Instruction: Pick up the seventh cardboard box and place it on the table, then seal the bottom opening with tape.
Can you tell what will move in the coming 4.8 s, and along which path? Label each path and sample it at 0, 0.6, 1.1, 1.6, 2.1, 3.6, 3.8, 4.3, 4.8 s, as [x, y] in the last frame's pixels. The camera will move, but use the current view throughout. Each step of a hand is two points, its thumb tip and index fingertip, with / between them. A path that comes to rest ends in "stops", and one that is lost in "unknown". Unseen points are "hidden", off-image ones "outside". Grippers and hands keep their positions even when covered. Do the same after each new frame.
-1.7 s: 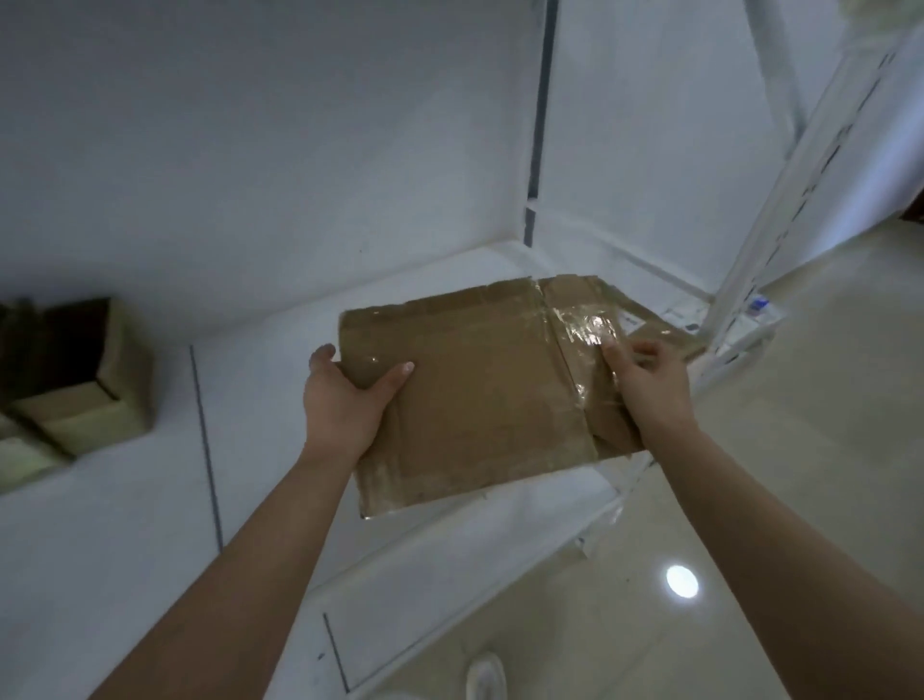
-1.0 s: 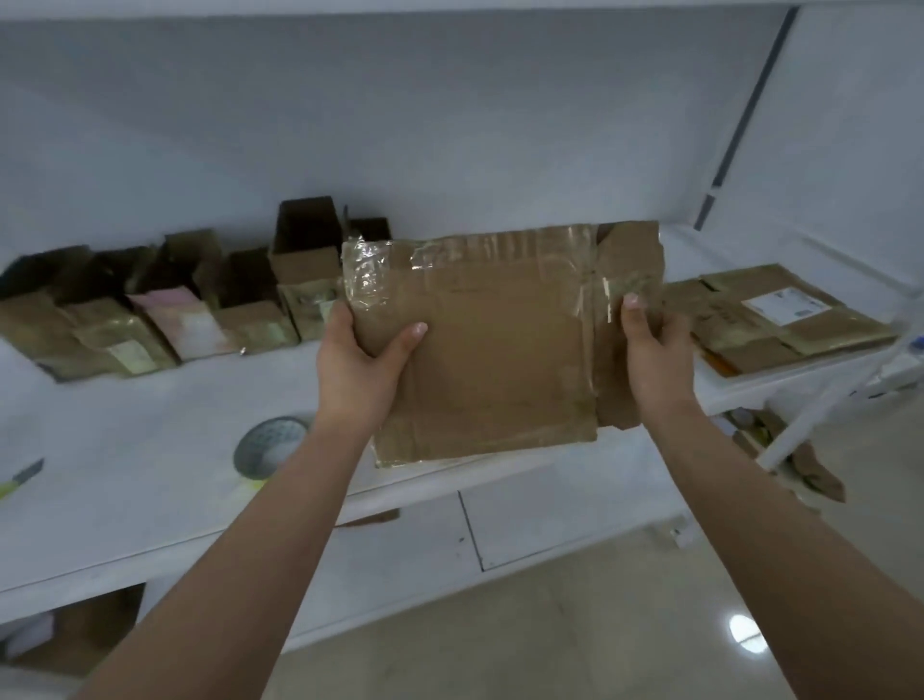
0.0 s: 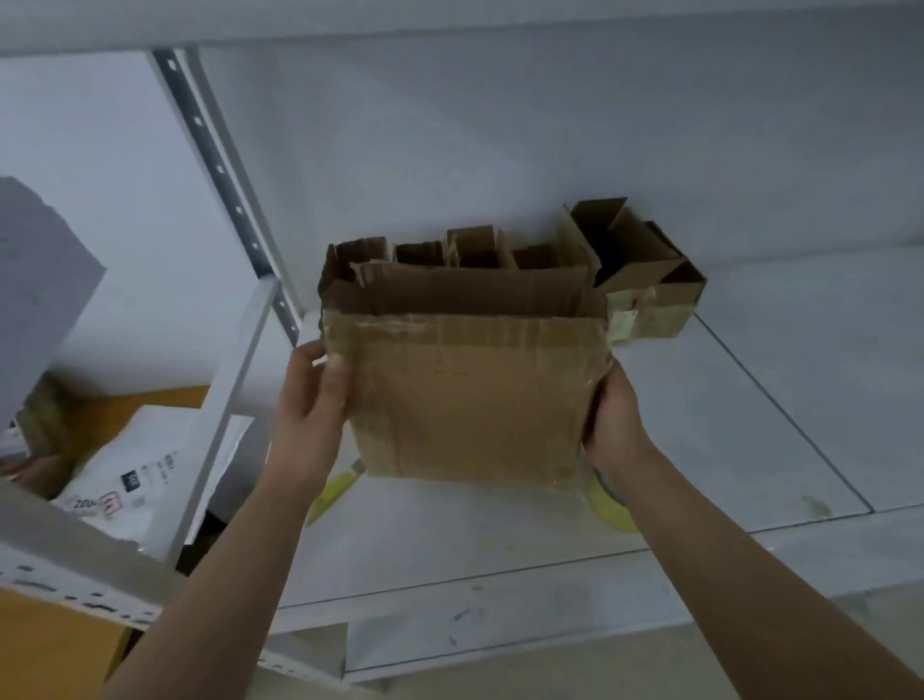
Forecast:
brown cardboard box: [465, 382] [454, 414] [449, 451] [453, 438] [448, 429] [460, 459] [460, 453] [483, 461] [495, 467]
roll of clear packing tape: [609, 502] hidden hidden hidden [654, 480] [561, 426] [554, 417] [531, 409] [537, 411]
left hand: [343, 346]/[349, 347] [374, 362]/[406, 357] [388, 377]/[399, 350] [390, 364]/[404, 340] [392, 364]/[409, 352] [410, 331]/[450, 338] [405, 332]/[447, 342] [404, 367]/[429, 375] [425, 400]/[462, 424]
right hand: [599, 342]/[551, 345] [615, 387]/[570, 393] [604, 434]/[589, 409] [639, 408]/[595, 401] [633, 516]/[616, 499] [490, 358]/[524, 380] [488, 339]/[525, 375] [473, 316]/[507, 358] [482, 317]/[522, 365]

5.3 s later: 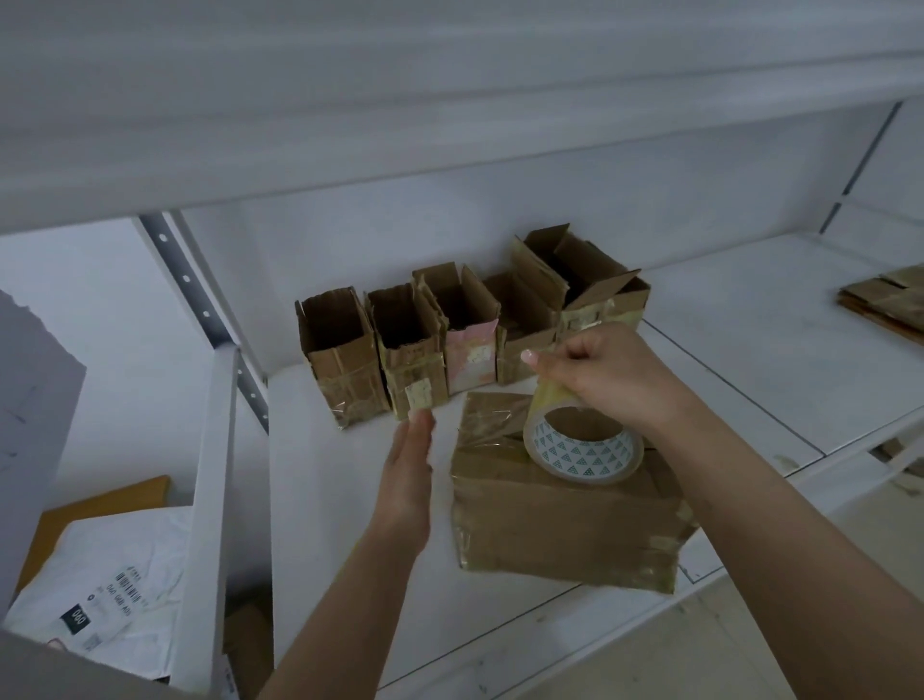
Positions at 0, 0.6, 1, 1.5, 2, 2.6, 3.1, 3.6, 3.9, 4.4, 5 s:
brown cardboard box: [560, 502] [580, 504] [556, 485] [559, 484] [554, 478] [531, 467] [522, 465] [502, 462] [513, 465] [493, 452] [492, 444]
roll of clear packing tape: [582, 436] [601, 428] [666, 433] [640, 434] [751, 472] [672, 501] [654, 494] [634, 493] [634, 490] [657, 499] [695, 513]
yellow utility knife: [365, 558] [365, 558] [365, 558] [365, 558] [365, 558] [365, 558] [365, 558] [367, 523] [451, 480] [596, 406] [630, 448]
left hand: [425, 413]/[438, 412] [533, 505]/[521, 380] [521, 494]/[507, 358] [592, 505]/[576, 377] [582, 497]/[564, 379] [584, 477]/[594, 404] [468, 473]/[455, 411] [356, 526]/[358, 537] [533, 383]/[542, 414] [590, 396]/[595, 432] [613, 437]/[596, 444]
right hand: [520, 346]/[539, 383] [592, 386]/[591, 407] [634, 370]/[636, 405] [632, 381]/[634, 416] [676, 411]/[722, 442] [634, 432]/[667, 475] [608, 428]/[642, 467] [592, 427]/[633, 461] [603, 421]/[620, 466] [632, 462]/[634, 450] [654, 452]/[667, 463]

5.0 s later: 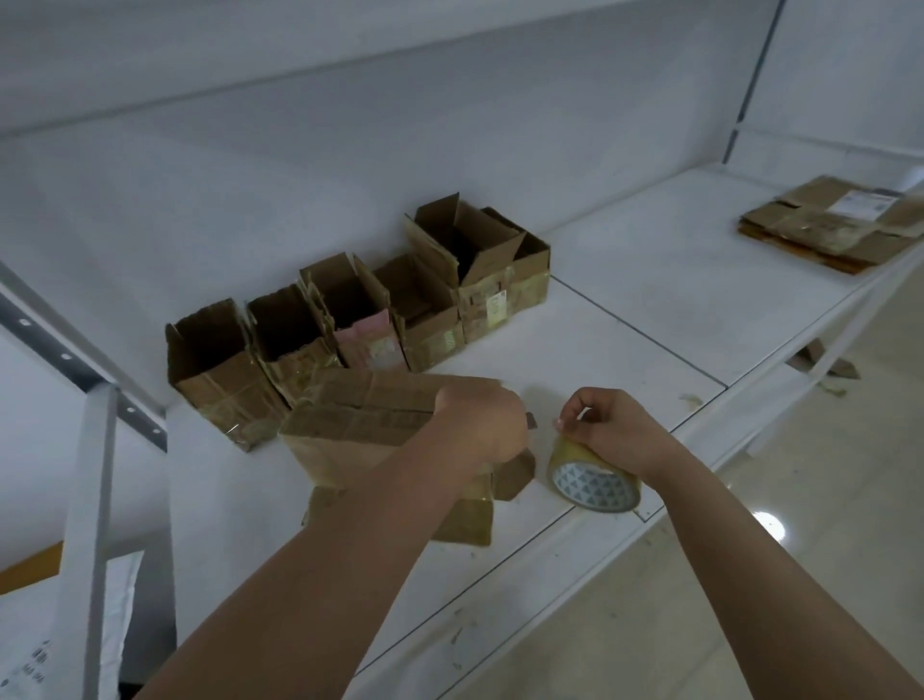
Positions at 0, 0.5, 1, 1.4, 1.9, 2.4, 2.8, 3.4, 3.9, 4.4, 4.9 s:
brown cardboard box: [397, 440] [391, 444] [392, 444] [408, 456] [384, 481] [346, 494] stops
roll of clear packing tape: [593, 475] [577, 494] [586, 489] [588, 459] [536, 457] [502, 470] [479, 473] [510, 462] [514, 473] [500, 520] [492, 508]
yellow utility knife: [525, 421] [481, 379] [489, 376] [462, 457] [355, 439] [357, 439] [344, 450] [275, 469] [258, 468] [208, 481] [168, 548]
left hand: [508, 414]/[497, 422] [494, 388]/[477, 401] [499, 414]/[479, 388] [468, 491]/[464, 473] [414, 424]/[405, 422] [422, 389]/[444, 427] [419, 423]/[420, 453] [348, 437]/[335, 480] [344, 446]/[324, 486] [300, 453]/[286, 483] [276, 497]/[259, 551]
right hand: [552, 420]/[563, 429] [547, 431]/[553, 445] [571, 422]/[575, 437] [566, 388]/[572, 404] [493, 391]/[504, 406] [456, 403]/[465, 416] [419, 408]/[429, 425] [450, 419]/[460, 404] [477, 421]/[476, 413] [450, 482]/[402, 464] [436, 486]/[387, 458]

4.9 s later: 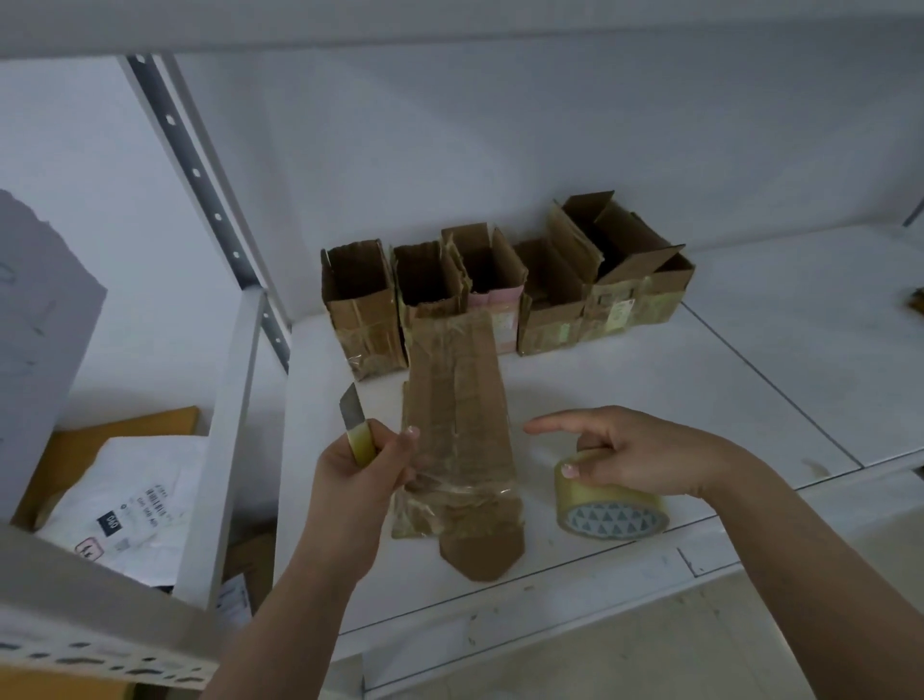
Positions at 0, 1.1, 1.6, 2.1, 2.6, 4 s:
brown cardboard box: [462, 433] [462, 433] [462, 433] [462, 433] [462, 433] [491, 431]
roll of clear packing tape: [609, 502] [599, 508] [596, 509] [587, 514] [639, 527] [675, 537]
yellow utility knife: [358, 436] [393, 502] [376, 497] [511, 423] [520, 426] [575, 455]
left hand: [414, 426]/[400, 467] [433, 483]/[441, 512] [416, 492]/[414, 512] [531, 421]/[518, 468] [538, 422]/[522, 466] [577, 458]/[564, 496]
right hand: [556, 464]/[514, 424] [543, 469]/[502, 450] [537, 470]/[498, 449] [571, 476]/[532, 435] [588, 475]/[587, 471] [624, 472]/[626, 478]

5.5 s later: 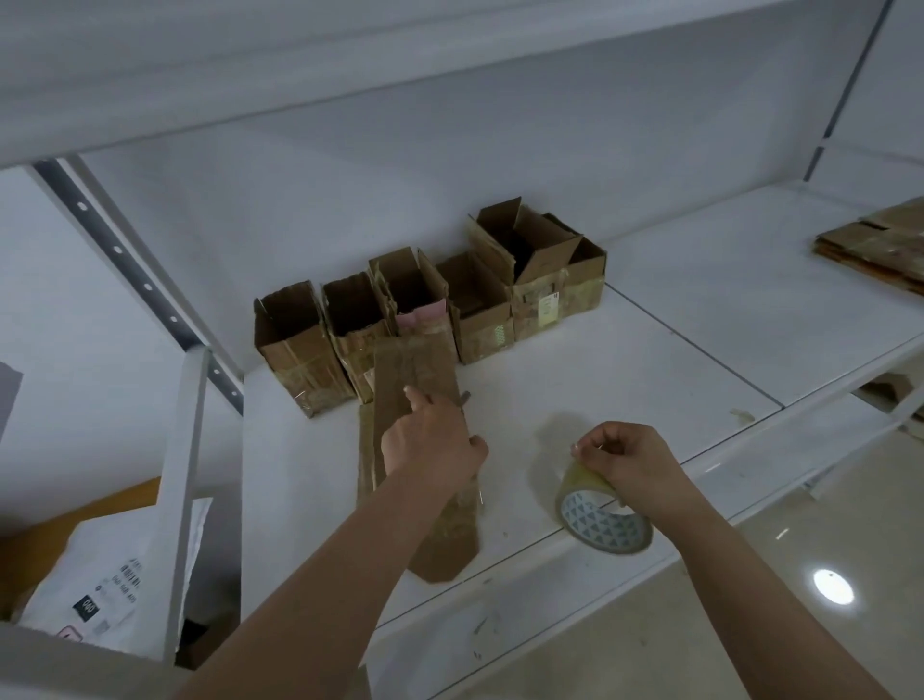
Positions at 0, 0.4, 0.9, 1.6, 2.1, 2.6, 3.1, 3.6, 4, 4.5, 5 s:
brown cardboard box: [419, 445] [439, 427] [495, 449] [483, 434] [469, 430] [469, 430] [469, 430] [469, 430] [469, 430] [469, 430] [483, 426]
roll of clear packing tape: [603, 511] [621, 471] [660, 462] [586, 473] [584, 434] [591, 425] [606, 506] [587, 542] [577, 540] [578, 536] [627, 554]
yellow utility knife: [462, 401] [463, 423] [465, 454] [463, 417] [460, 377] [343, 363] [320, 456] [402, 509] [417, 509] [545, 427] [536, 417]
left hand: [472, 434]/[429, 395] [494, 471]/[460, 384] [474, 456]/[513, 418] [520, 441]/[497, 391] [512, 359]/[519, 383] [392, 353]/[387, 387] [357, 441]/[356, 476] [420, 491]/[421, 530] [434, 494]/[432, 538] [549, 423]/[539, 472] [537, 417]/[530, 466]
right hand: [570, 445]/[575, 458] [609, 405]/[612, 420] [659, 394]/[658, 408] [585, 404]/[582, 418] [558, 369]/[555, 378] [562, 353]/[556, 332] [551, 444]/[573, 439] [534, 492]/[561, 486] [528, 494]/[546, 483] [551, 480]/[555, 481] [580, 507]/[584, 500]

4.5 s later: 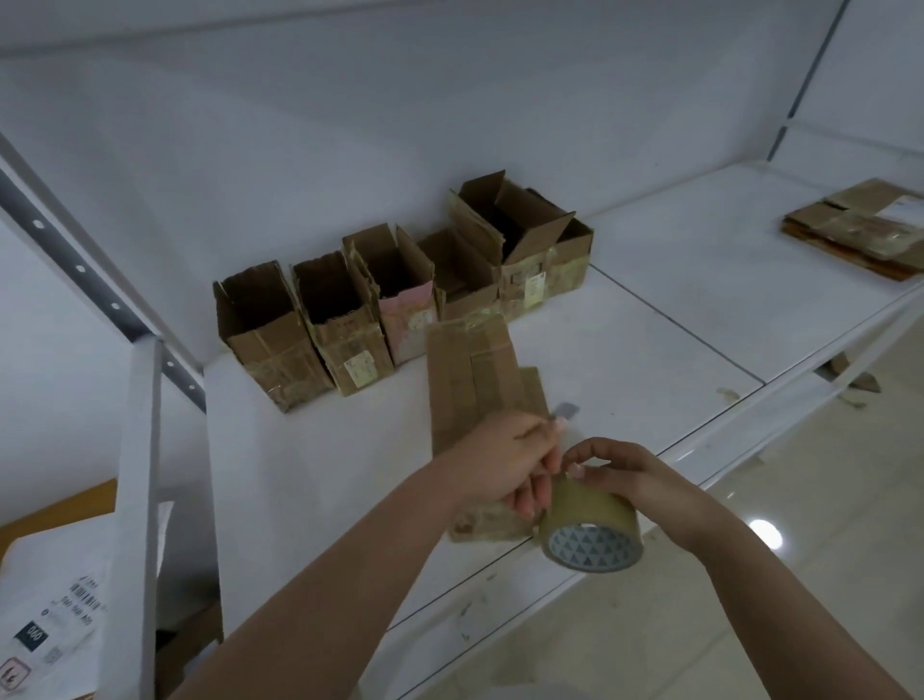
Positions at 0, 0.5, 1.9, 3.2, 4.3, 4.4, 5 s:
brown cardboard box: [481, 419] [495, 421] [512, 423] [519, 423] [519, 425] [523, 426] [507, 417]
roll of clear packing tape: [591, 528] [635, 541] [613, 574] [653, 551] [654, 588] [651, 579] [644, 483]
yellow utility knife: [557, 419] [546, 408] [573, 447] hidden [566, 455] [575, 466] [565, 410]
left hand: [561, 415]/[554, 467] [547, 409]/[541, 460] [585, 443]/[571, 485] [587, 458]/[546, 488] [592, 463]/[543, 489] [596, 480]/[545, 472] [625, 428]/[610, 450]
right hand: [561, 472]/[561, 472] [586, 496]/[588, 488] [583, 502]/[590, 510] [619, 466]/[631, 485] [633, 507]/[641, 527] [629, 500]/[636, 519] [635, 407]/[642, 423]

